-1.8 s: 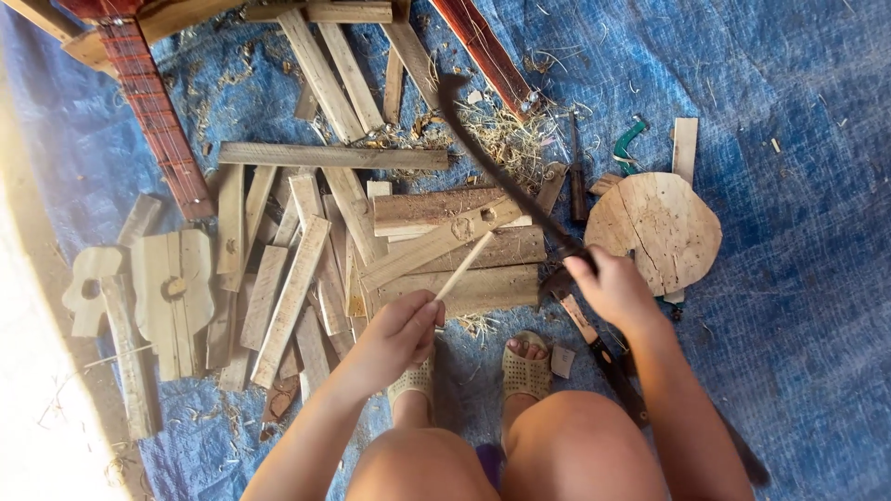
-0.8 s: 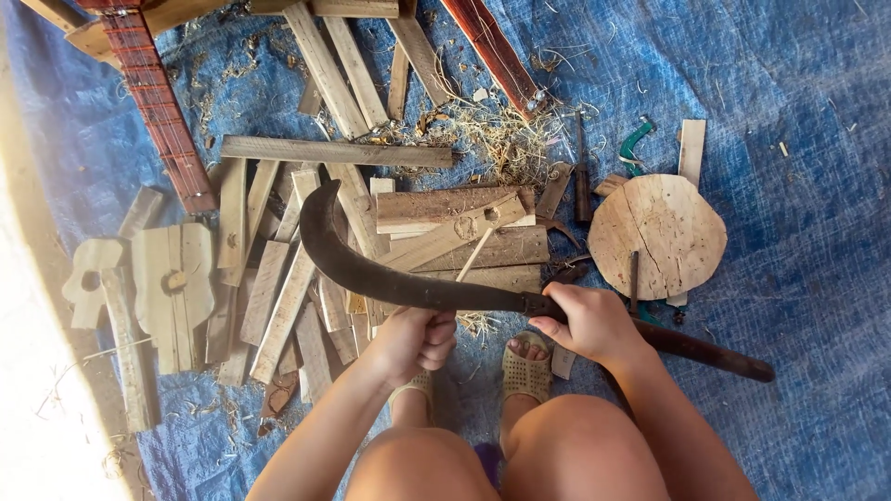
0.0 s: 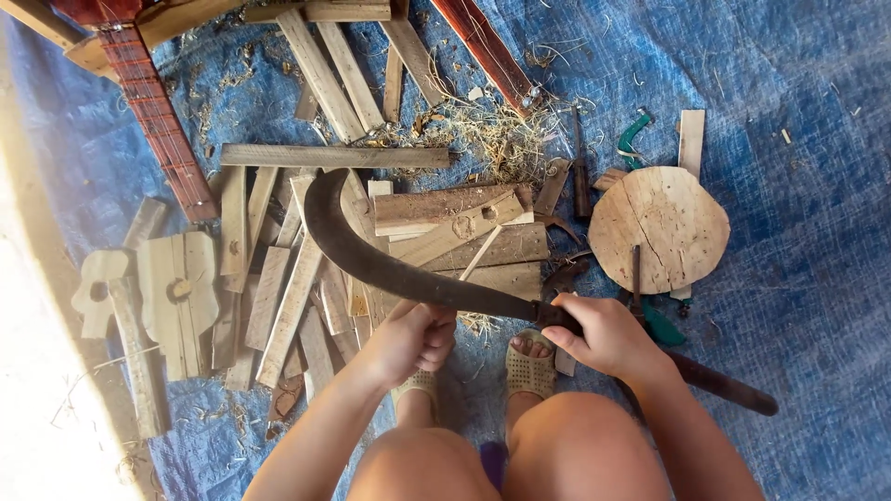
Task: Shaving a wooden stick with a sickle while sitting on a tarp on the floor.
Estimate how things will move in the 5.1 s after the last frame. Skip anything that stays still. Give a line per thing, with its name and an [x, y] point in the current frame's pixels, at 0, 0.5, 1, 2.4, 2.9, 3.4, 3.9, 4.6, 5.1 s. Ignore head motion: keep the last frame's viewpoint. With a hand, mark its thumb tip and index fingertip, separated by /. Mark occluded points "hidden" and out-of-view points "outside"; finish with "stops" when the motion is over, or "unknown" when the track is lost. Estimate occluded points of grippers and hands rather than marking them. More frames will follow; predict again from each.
long-handled curved sickle: [535, 312] [536, 298] [539, 285] [536, 321] [553, 279] [526, 317] [572, 267] [529, 323] [537, 318]
thin wooden stick: [476, 257] [473, 258] [464, 256] [458, 261] [453, 272] [465, 265] [440, 266] [462, 267] [474, 273]
left hand: [446, 308]/[430, 322] [444, 308]/[429, 330] [442, 304]/[427, 326] [436, 323]/[442, 359] [435, 314]/[448, 331] [443, 317]/[454, 325] [422, 303]/[438, 321] [448, 320]/[452, 348] [438, 332]/[454, 323]
right hand: [550, 320]/[555, 309] [547, 308]/[557, 296] [548, 295]/[562, 282] [543, 335]/[554, 317] [570, 301]/[573, 290] [540, 324]/[543, 317] [590, 286]/[593, 288] [543, 329]/[550, 334] [545, 326]/[555, 317]

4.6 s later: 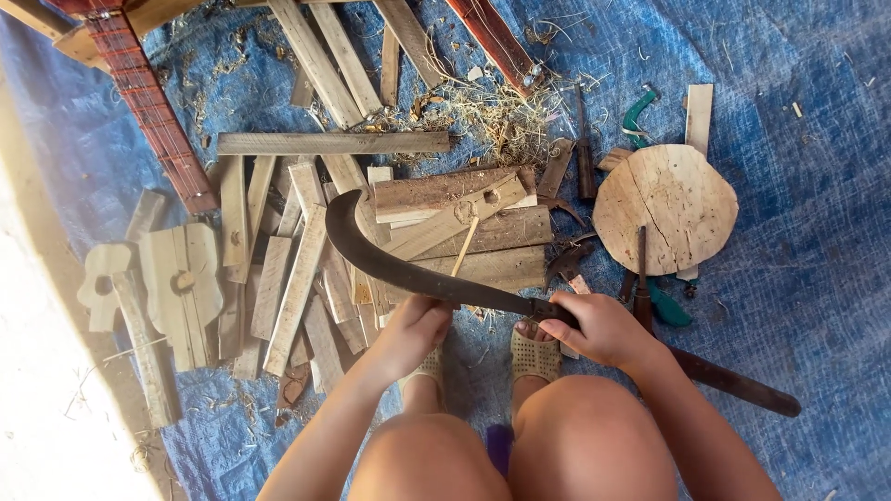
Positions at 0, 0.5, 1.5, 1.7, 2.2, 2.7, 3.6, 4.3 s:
long-handled curved sickle: [532, 308] [541, 302] [537, 310] [537, 309] [558, 261] [526, 313] [612, 243] [533, 299]
thin wooden stick: [462, 252] [475, 258] [467, 255] [467, 260] [456, 257] [466, 252] [440, 249] [465, 250]
left hand: [449, 305]/[453, 333] [440, 318]/[456, 308] [440, 300]/[452, 305] [437, 309]/[445, 325] [442, 300]/[453, 298] [444, 307]/[433, 314] [418, 293]/[415, 297] [436, 300]/[438, 304]
right hand: [546, 314]/[554, 319] [549, 311]/[559, 302] [548, 320]/[550, 309] [545, 319]/[552, 302] [583, 284]/[580, 295] [540, 322]/[550, 325] [611, 260]/[618, 274] [544, 305]/[552, 298]

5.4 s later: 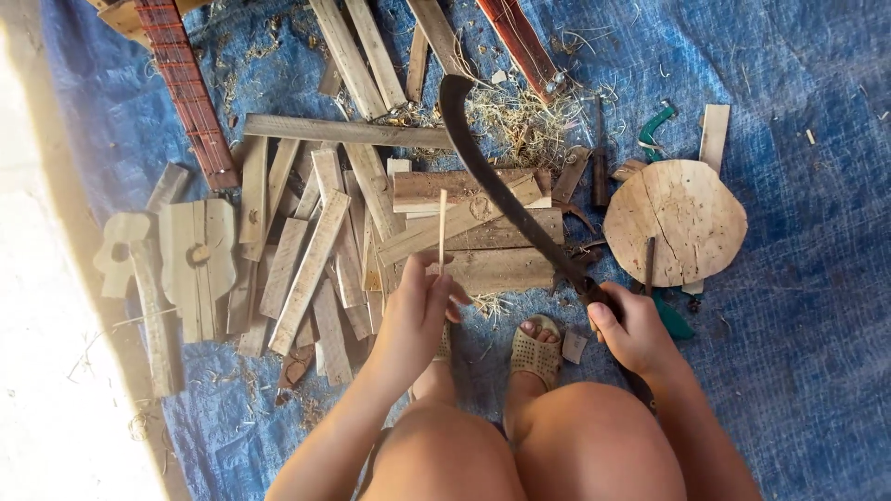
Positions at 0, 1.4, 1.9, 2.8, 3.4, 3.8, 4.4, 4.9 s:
long-handled curved sickle: [581, 283] [530, 264] [505, 279] [483, 296] [488, 291] [490, 292] [495, 246] [489, 240]
thin wooden stick: [443, 234] [473, 275] [422, 248] [419, 234] [422, 232] [426, 233] [438, 175] [447, 167]
left hand: [439, 280]/[447, 264] [451, 256]/[452, 254] [404, 246]/[396, 256] [415, 244]/[406, 249] [417, 242]/[410, 250] [415, 244]/[409, 247] [437, 175]/[429, 182] [445, 164]/[434, 168]
right hand: [598, 298]/[591, 317] [519, 306]/[527, 294] [511, 285]/[507, 306] [494, 295]/[495, 326] [495, 293]/[502, 322] [497, 293]/[504, 322] [499, 251]/[502, 280] [492, 240]/[493, 274]

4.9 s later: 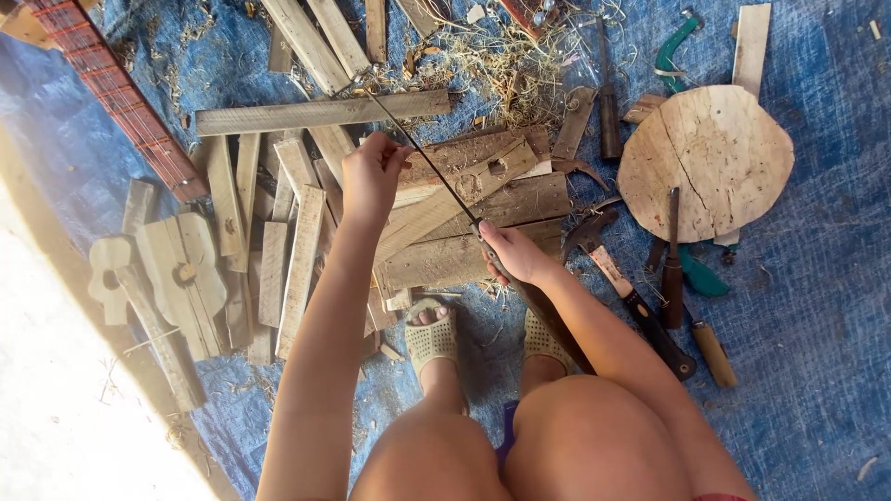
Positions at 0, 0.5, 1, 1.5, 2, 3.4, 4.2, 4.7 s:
long-handled curved sickle: [477, 224] [478, 230] [478, 233] [479, 237] [486, 238] [488, 238] [493, 248] [486, 251]
thin wooden stick: [415, 152] [414, 162] [413, 162] [412, 167] [415, 156] [408, 172] stops
left hand: [412, 149]/[400, 155] [407, 149]/[397, 156] [408, 155]/[397, 159] [405, 161]/[396, 168] [410, 162]/[398, 167] [398, 177]/[393, 181] [401, 169]/[395, 176] [391, 167]/[388, 177]
right hand: [480, 225]/[487, 261] [480, 232]/[488, 266] [481, 234]/[492, 271] [482, 241]/[486, 268] [488, 239]/[497, 275] [496, 243]/[498, 259] [498, 249]/[500, 285] [492, 255]/[493, 288]

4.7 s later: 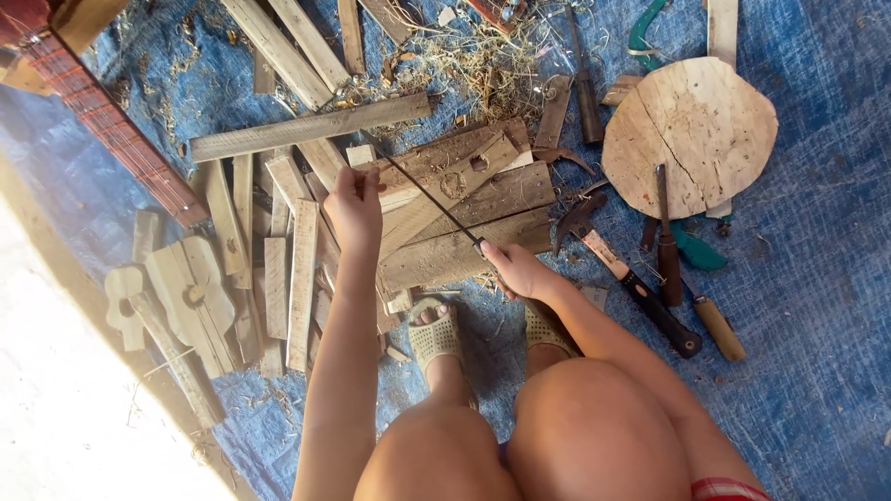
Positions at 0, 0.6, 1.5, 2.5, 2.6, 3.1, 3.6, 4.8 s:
long-handled curved sickle: [479, 244] [479, 243] [488, 239] [497, 239] stops
thin wooden stick: [390, 168] [395, 167] [404, 156] [401, 155] [397, 157] [387, 163] [390, 166] [394, 168]
left hand: [374, 172]/[372, 182] [384, 164]/[382, 175] [394, 154]/[389, 167] [375, 160]/[375, 172] [367, 161]/[368, 171] [369, 173]/[365, 167] [376, 178]/[377, 171] [378, 179]/[379, 179]
right hand: [484, 247]/[491, 279] [487, 248]/[487, 258] [493, 239]/[501, 278] [501, 239]/[502, 264] [500, 239]/[503, 266] [499, 241]/[505, 277] [497, 246]/[504, 281] [502, 246]/[500, 265]

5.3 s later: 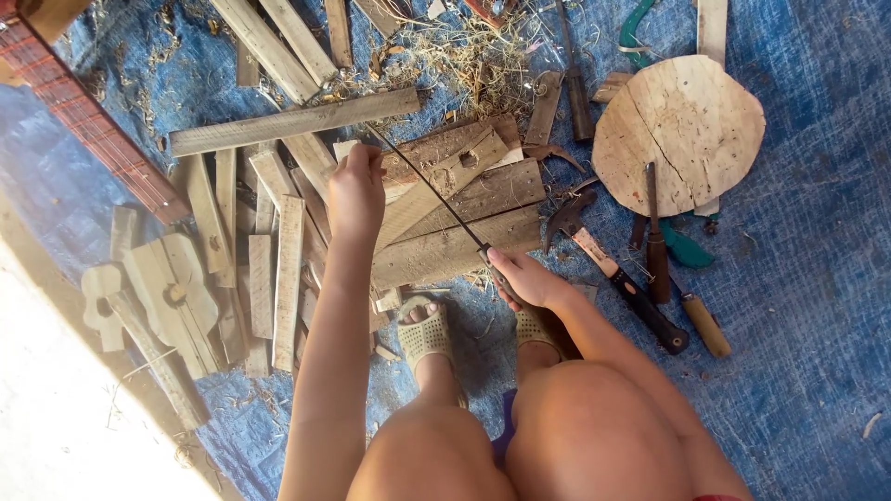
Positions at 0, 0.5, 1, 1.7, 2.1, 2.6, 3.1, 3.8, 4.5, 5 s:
long-handled curved sickle: [483, 249] [485, 249] [489, 244] [492, 249] [481, 254] [489, 250] [487, 252] [510, 252] [597, 285] [569, 257]
thin wooden stick: [390, 154] [392, 151] [394, 151] [395, 154] [390, 152] [395, 154] [397, 156] [404, 166] hidden hidden
left hand: [382, 159]/[378, 157] [384, 151]/[379, 149] [381, 159]/[376, 156] [379, 160]/[375, 158] [380, 152]/[375, 152] [377, 155]/[375, 156] [383, 157]/[380, 156] [378, 171]/[377, 165] [490, 162]/[490, 165] [495, 151]/[493, 149]
right hand: [492, 251]/[500, 289] [492, 251]/[500, 289] [496, 245]/[504, 285] [495, 254]/[501, 287] [489, 259]/[500, 298] [493, 253]/[503, 292] [491, 255]/[501, 294] [522, 257]/[511, 277] [595, 298]/[591, 315] [575, 263]/[565, 285]

